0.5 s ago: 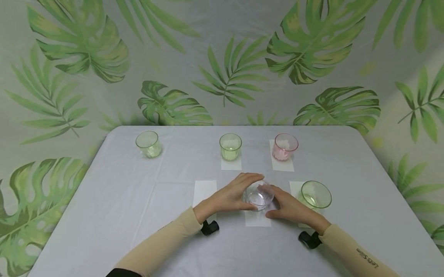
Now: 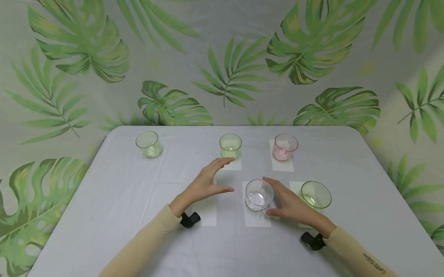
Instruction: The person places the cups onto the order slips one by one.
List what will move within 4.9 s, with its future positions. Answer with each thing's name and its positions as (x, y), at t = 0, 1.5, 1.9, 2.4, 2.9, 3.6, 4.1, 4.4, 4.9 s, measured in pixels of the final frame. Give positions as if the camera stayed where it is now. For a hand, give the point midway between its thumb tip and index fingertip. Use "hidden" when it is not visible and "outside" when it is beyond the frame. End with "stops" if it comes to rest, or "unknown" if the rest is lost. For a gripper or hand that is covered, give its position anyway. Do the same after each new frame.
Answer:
light green translucent cup: (148, 145) (148, 145) (148, 145) (148, 145) (149, 144) (147, 147) (150, 149) (155, 152) (164, 157)
left hand: (236, 174) (150, 140) (150, 140) (150, 140) (151, 140) (148, 144) (151, 147) (156, 149) (167, 155)
right hand: (267, 194) (222, 190) (212, 194) (213, 195) (214, 197) stops

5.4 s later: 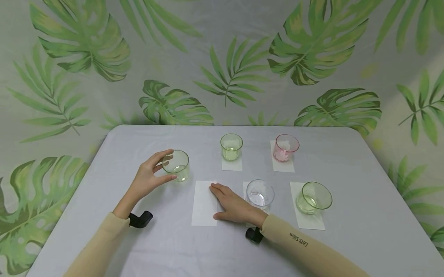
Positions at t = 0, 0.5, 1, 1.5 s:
light green translucent cup: (176, 165) (192, 181) (200, 190) (202, 193)
left hand: (178, 163) (194, 179) (202, 187) (204, 191)

